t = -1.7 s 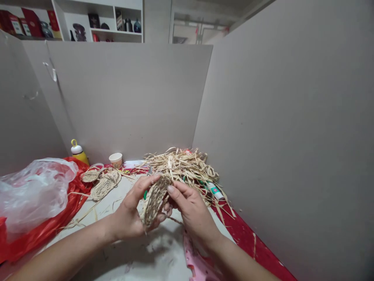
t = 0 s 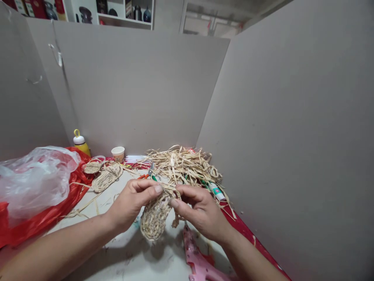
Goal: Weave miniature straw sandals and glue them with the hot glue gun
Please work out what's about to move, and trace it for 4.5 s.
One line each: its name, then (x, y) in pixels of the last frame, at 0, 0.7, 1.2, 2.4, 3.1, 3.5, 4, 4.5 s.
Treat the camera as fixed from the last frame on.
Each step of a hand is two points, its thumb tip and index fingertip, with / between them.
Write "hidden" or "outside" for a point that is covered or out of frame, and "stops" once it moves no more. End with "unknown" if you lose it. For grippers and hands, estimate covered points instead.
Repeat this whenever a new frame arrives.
woven straw sandal sole with loose braid: (157, 212) (158, 201) (161, 207) (163, 210) (172, 173) (159, 174) (162, 187) (163, 188)
left hand: (163, 187)/(164, 196) (164, 194)/(157, 192) (168, 196)/(157, 200) (167, 199)/(163, 199) (147, 163)/(152, 167) (160, 178)/(159, 182) (160, 192)/(159, 193) (164, 192)/(162, 194)
right hand: (169, 200)/(180, 214) (168, 197)/(171, 199) (167, 197)/(176, 208) (167, 196)/(170, 201) (183, 176)/(187, 179) (163, 190)/(163, 184) (172, 183)/(169, 179) (170, 186)/(169, 193)

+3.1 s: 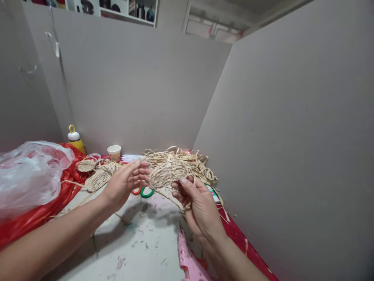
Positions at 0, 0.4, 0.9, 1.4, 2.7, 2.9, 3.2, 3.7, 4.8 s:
woven straw sandal sole with loose braid: (169, 174) (156, 175) (159, 188) (161, 190) (163, 183) (164, 184) (164, 185) (164, 189) (164, 194)
left hand: (144, 163)/(149, 167) (157, 180)/(156, 183) (157, 194)/(155, 194) (161, 194)/(159, 196) (155, 180)/(156, 183) (157, 183)/(156, 186) (157, 184)/(156, 189) (160, 189)/(157, 194) (160, 194)/(154, 190)
right hand: (181, 178)/(185, 181) (160, 191)/(159, 185) (170, 185)/(167, 181) (168, 188)/(166, 195) (173, 188)/(171, 183) (172, 187)/(172, 185) (172, 190)/(173, 198) (169, 192)/(173, 204) (169, 197)/(169, 197)

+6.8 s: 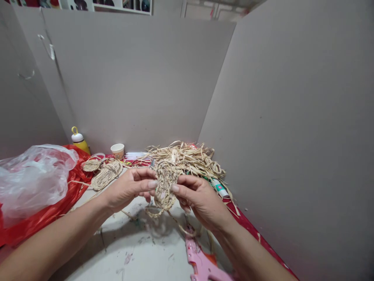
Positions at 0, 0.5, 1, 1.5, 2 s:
woven straw sandal sole with loose braid: (165, 185) (161, 187) stops
left hand: (160, 186)/(160, 183) (166, 190)/(163, 190) (167, 195)/(167, 192) stops
right hand: (169, 189)/(176, 194) (169, 189)/(170, 192) (166, 188)/(169, 195) (167, 189)/(169, 195) (168, 191)/(169, 192)

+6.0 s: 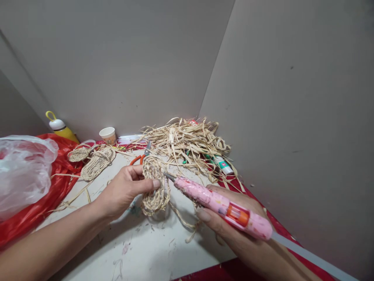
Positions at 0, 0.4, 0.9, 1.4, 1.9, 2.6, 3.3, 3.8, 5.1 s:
woven straw sandal sole with loose braid: (155, 183) (155, 181) (154, 179) (145, 169) (134, 164) (139, 178) (142, 180) (144, 182) (171, 157)
pink hot glue gun: (222, 207) (223, 208) (222, 210) (219, 237) (170, 253) (150, 273) stops
left hand: (164, 188)/(160, 187) (161, 181)/(156, 185) (159, 179)/(155, 183) (150, 168)/(142, 175) (139, 164)/(134, 169) (150, 178)/(149, 179) (153, 181)/(152, 183) (154, 184)/(151, 185) (122, 148)/(123, 144)
right hand: (195, 205)/(184, 192) (195, 207)/(183, 193) (194, 209)/(184, 200) (189, 241)/(199, 241) (185, 265)/(178, 252) (156, 174)/(159, 182) (155, 184)/(159, 189) (163, 175)/(164, 179) (174, 168)/(176, 176)

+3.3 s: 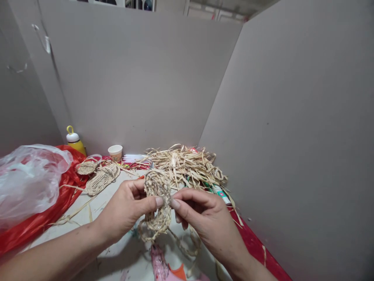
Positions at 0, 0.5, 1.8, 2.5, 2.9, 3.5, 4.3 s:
woven straw sandal sole with loose braid: (158, 200) (159, 201) (183, 182) (159, 194) (159, 194) (165, 212) (163, 203)
left hand: (168, 201)/(166, 203) (169, 204)/(165, 205) (144, 170)/(144, 166) (168, 201)/(161, 204) (169, 203)/(161, 207) (171, 210)/(168, 212) (170, 204)/(166, 206)
right hand: (169, 204)/(171, 209) (175, 197)/(176, 201) (186, 192)/(186, 200) (180, 202)/(179, 195) (179, 204)/(176, 203) (176, 204)/(177, 207) (176, 201)/(175, 204)

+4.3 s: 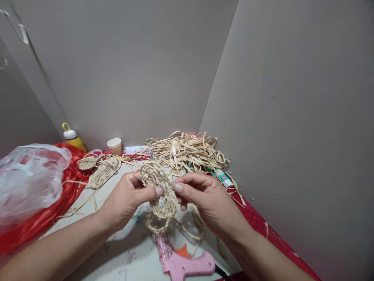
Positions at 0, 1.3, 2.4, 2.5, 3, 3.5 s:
woven straw sandal sole with loose braid: (159, 190) (155, 188) (159, 201) (158, 193) (154, 183) (168, 170)
left hand: (166, 190)/(162, 193) (163, 189)/(156, 195) (170, 208)/(168, 205) (165, 200)/(161, 202) (160, 184)/(158, 189) (152, 172)/(151, 156)
right hand: (171, 187)/(171, 190) (173, 185)/(175, 191) (168, 199)/(172, 203) (166, 194)/(169, 199) (157, 203)/(164, 210) (172, 181)/(171, 185)

